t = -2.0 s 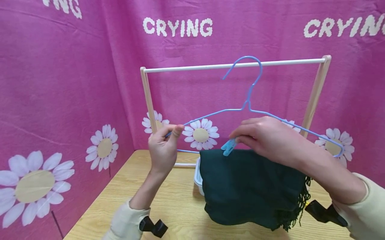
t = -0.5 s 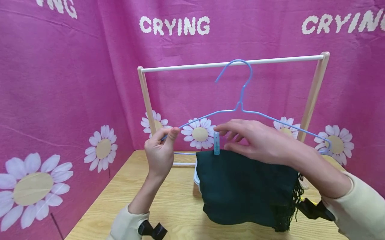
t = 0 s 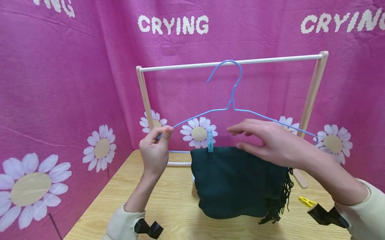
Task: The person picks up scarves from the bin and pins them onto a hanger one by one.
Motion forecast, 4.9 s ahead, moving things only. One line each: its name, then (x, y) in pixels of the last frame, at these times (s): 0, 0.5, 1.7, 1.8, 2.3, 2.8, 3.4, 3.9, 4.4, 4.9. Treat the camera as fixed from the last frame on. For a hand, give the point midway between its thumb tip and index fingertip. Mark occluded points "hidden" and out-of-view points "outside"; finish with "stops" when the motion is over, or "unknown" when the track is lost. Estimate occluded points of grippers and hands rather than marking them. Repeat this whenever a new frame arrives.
blue wire hanger: (232, 105) (222, 104) (209, 79) (209, 80) (211, 90) (215, 96) (220, 102) (220, 105) (219, 106) (221, 108)
dark green fringed scarf: (239, 182) (234, 180) (231, 162) (232, 165) (232, 172) (234, 175) (236, 180) stops
blue clothespin: (210, 141) (203, 140) (194, 122) (195, 123) (196, 131) (198, 135) (203, 140) (202, 140) (202, 141) (203, 143)
yellow clothespin: (307, 203) (307, 203) (307, 203) (307, 203) (307, 203) (307, 203) (310, 202) (313, 194) (309, 171) (307, 158)
left hand: (176, 129) (169, 130) (157, 114) (158, 115) (161, 122) (164, 125) (169, 129) (169, 130) stops
right hand: (234, 140) (259, 150) (297, 172) (297, 175) (299, 184) (303, 194) (310, 202) (311, 194) (308, 172) (308, 161)

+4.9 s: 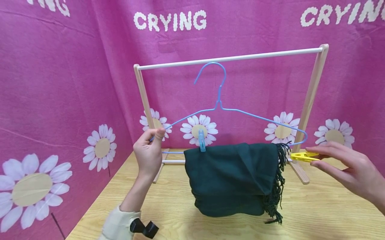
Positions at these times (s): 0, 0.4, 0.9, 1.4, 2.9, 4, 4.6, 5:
blue wire hanger: (219, 105) (218, 109) (224, 114) (225, 111) (230, 116) (226, 113) stops
dark green fringed scarf: (235, 179) (234, 182) (236, 186) (238, 183) (238, 185) stops
blue clothespin: (202, 141) (203, 144) (206, 148) (208, 146) stops
yellow clothespin: (304, 157) (289, 153) (259, 150) (245, 146) (241, 149) (241, 143) stops
left hand: (168, 131) (170, 134) (174, 136) (174, 136) (177, 137) stops
right hand: (307, 158) (295, 155) (265, 156) (249, 148) (238, 146) (255, 142) (272, 137) (278, 134)

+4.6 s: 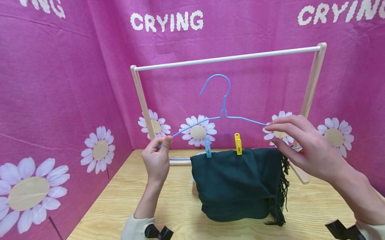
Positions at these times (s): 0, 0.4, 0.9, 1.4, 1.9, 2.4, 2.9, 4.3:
blue wire hanger: (224, 114) (224, 115) (225, 116) (228, 116) (237, 110) (252, 94) (253, 94) (250, 89)
dark green fringed scarf: (239, 185) (239, 185) (240, 185) (246, 189) (250, 187) (255, 176) (257, 175) (258, 171)
blue clothespin: (208, 147) (208, 148) (209, 149) (210, 151) (216, 144) (223, 129) (225, 128) (225, 123)
yellow clothespin: (238, 144) (239, 146) (239, 146) (242, 149) (248, 145) (258, 134) (258, 132) (258, 126)
left hand: (175, 138) (175, 138) (175, 138) (178, 139) (172, 134) (162, 147) (159, 154) (161, 153)
right hand: (269, 137) (276, 134) (280, 135) (292, 137) (300, 133) (315, 127) (315, 127) (316, 118)

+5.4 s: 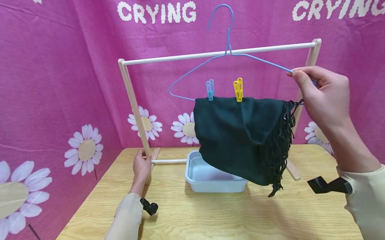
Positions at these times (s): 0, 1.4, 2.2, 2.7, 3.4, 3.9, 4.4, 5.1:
blue wire hanger: (229, 52) (222, 67) (225, 70) (225, 77) (223, 81) stops
dark green fringed scarf: (244, 138) (239, 137) (240, 138) (240, 140) (230, 139) (224, 136) (227, 137) (228, 141)
blue clothespin: (210, 90) (212, 96) (214, 97) (216, 101) (210, 104) stops
yellow clothespin: (239, 90) (230, 96) (232, 97) (233, 103) (227, 108) (222, 110) (226, 109) (228, 109)
right hand: (290, 74) (265, 82) (266, 86) (264, 95) (257, 108) (253, 115) (266, 126) (239, 174)

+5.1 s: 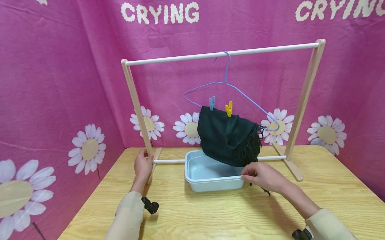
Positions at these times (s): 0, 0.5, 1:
right hand: (242, 175) (243, 185) unknown

